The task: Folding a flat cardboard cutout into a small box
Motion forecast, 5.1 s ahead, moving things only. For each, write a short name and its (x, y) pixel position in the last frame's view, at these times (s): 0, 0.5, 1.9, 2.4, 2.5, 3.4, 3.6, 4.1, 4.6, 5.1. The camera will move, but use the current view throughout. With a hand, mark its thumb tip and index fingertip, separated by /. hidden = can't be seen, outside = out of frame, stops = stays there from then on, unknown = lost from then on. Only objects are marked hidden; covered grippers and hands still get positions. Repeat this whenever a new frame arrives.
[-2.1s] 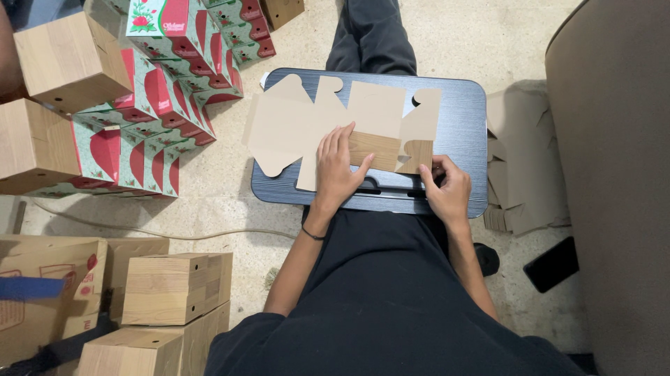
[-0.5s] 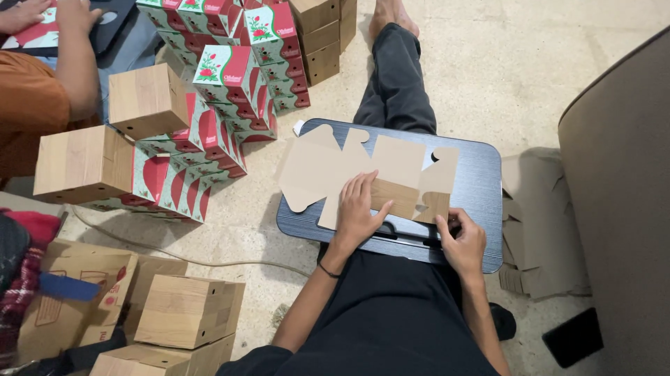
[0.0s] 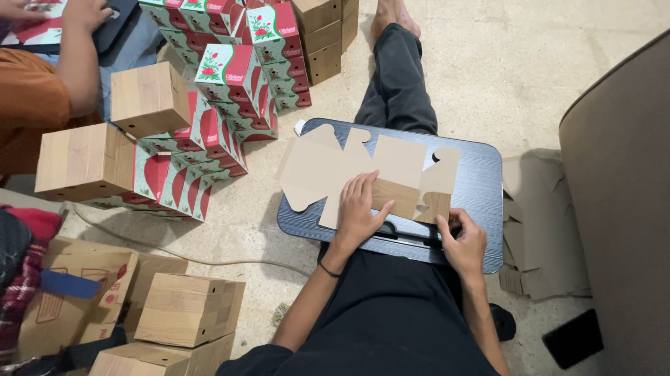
left hand: (393, 205)/(378, 172) (392, 205)/(378, 172) (382, 193)/(381, 176) (384, 195)/(382, 177) (384, 195)/(382, 177) (396, 202)/(394, 202) (397, 205)/(393, 205) (398, 206)/(395, 205) (413, 216)/(417, 195) (416, 229)/(418, 219)
right hand: (440, 218)/(442, 215) (441, 218)/(442, 215) (428, 203)/(431, 199) (420, 204)/(422, 201) (420, 203)/(419, 201) (427, 203)/(426, 195) (436, 200)/(439, 191) (437, 199)/(441, 191) (451, 199)/(454, 191) (494, 222)/(495, 214)

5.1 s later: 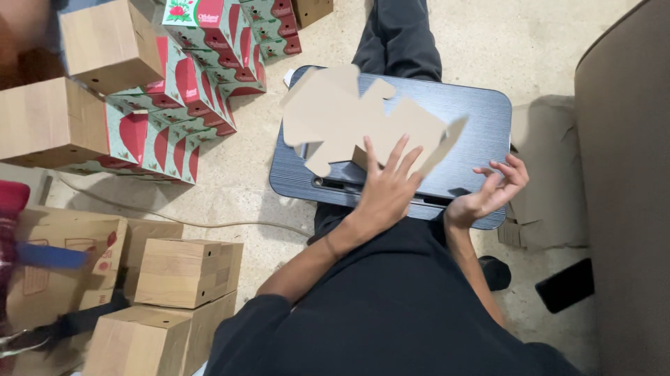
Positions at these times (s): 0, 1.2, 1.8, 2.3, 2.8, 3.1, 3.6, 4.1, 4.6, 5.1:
wood-patterned cardboard box cutout: (379, 125) (429, 134) (436, 138) (441, 146) (438, 154) (437, 157) (442, 151) (443, 150) (450, 143) (454, 147)
left hand: (417, 184)/(419, 173) (370, 176)/(374, 154) (387, 191)/(388, 165) (396, 202)/(389, 175) (382, 196)/(386, 171) (377, 188)/(389, 165) (376, 198)/(380, 181) (404, 200)/(381, 184) (379, 188)/(382, 185) (378, 192)/(395, 198)
right hand: (502, 174)/(503, 165) (430, 187)/(457, 166) (431, 199)/(470, 172) (462, 180)/(490, 158) (466, 203)/(461, 170) (440, 205)/(437, 192) (423, 182)/(450, 161) (417, 182)/(446, 156) (427, 177)/(451, 161) (432, 172)/(446, 171)

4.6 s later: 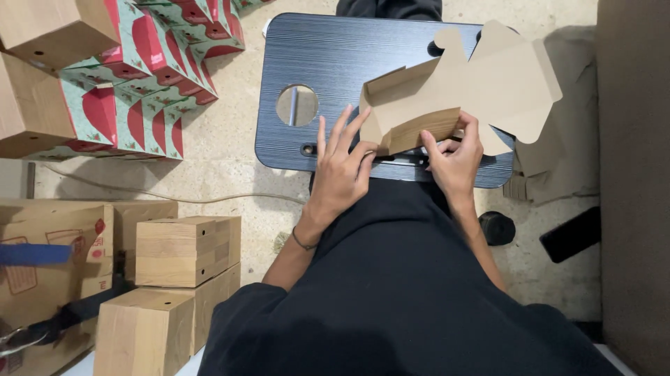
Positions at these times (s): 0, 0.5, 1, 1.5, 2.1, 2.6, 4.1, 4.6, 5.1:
wood-patterned cardboard box cutout: (452, 94) (456, 98) (453, 98) (445, 99) (445, 99) (447, 99) (420, 66) (423, 68) (429, 68)
left hand: (374, 152)/(376, 149) (373, 157)/(391, 162) (398, 168)/(396, 163) (390, 154)/(388, 154) (392, 156)/(392, 154) (397, 154)/(398, 150) (368, 126)/(381, 94) (386, 133)/(395, 104) (392, 155)/(410, 124)
right hand: (427, 134)/(454, 114) (432, 128)/(448, 126) (426, 136)/(437, 136) (423, 139)/(428, 143) (422, 139)/(425, 149) (429, 136)/(427, 147) (443, 98)/(450, 78) (443, 128)/(450, 113) (407, 138)/(415, 123)

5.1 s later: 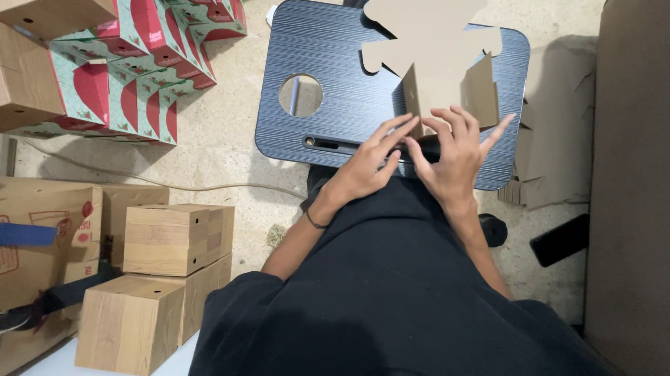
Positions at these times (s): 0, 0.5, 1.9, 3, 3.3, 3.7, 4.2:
wood-patterned cardboard box cutout: (442, 65) (410, 91) (402, 125) (403, 126) (404, 123) (405, 116) (408, 73)
left hand: (398, 151)/(419, 120) (355, 119)/(341, 83) (398, 155)/(397, 144) (398, 156)/(409, 147) (405, 168)/(417, 158) (428, 210)/(431, 153) (362, 140)/(369, 129)
right hand: (413, 134)/(423, 120) (469, 145)/(468, 145) (439, 161)/(453, 182) (434, 166)/(449, 184) (429, 167)/(447, 188) (426, 163)/(439, 184) (478, 146)/(481, 155)

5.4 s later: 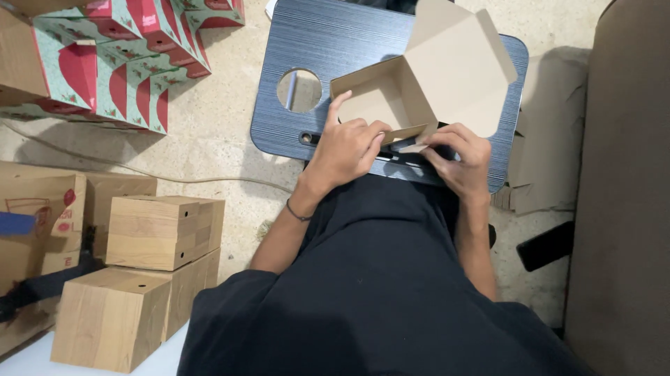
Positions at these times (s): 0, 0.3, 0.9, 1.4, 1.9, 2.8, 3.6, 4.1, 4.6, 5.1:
left hand: (383, 135)/(387, 131) (383, 137)/(394, 130) (384, 139)/(397, 134) (387, 140)/(398, 137) (393, 144)/(389, 141) (394, 139)/(391, 138) (396, 135)/(397, 135) (393, 133)/(395, 131) (396, 141)/(397, 139) (394, 140)/(395, 138)
right hand: (418, 143)/(421, 139) (415, 143)/(422, 143) (420, 142)/(428, 141) (425, 139)/(419, 140) (414, 140)/(406, 136) (403, 146)/(394, 130) (397, 147)/(406, 111) (399, 147)/(415, 106) (423, 134)/(415, 149) (421, 135)/(413, 151)

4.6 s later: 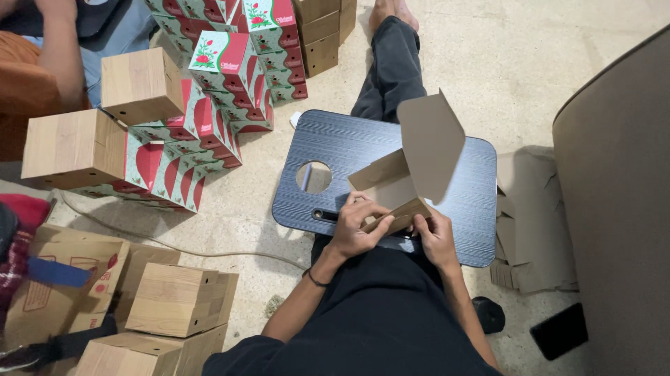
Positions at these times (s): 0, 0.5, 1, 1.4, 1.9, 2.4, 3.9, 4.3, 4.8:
wood-patterned cardboard box cutout: (410, 172) (416, 174) (416, 175) (407, 171) (434, 183) (433, 193) (408, 188) stops
left hand: (392, 216)/(393, 214) (391, 215)/(391, 213) (389, 217)/(392, 212) (395, 220)/(401, 213) (403, 248)/(404, 225) (376, 207)/(378, 224) (367, 210)/(376, 178) (372, 211)/(376, 178) (373, 207)/(377, 179)
right hand: (416, 213)/(411, 225) (415, 213)/(409, 227) (415, 216)/(409, 227) (416, 213)/(418, 209) (431, 216)/(435, 205) (445, 226)/(440, 198) (433, 216)/(431, 192) (441, 207)/(434, 193) (438, 206)/(434, 192)

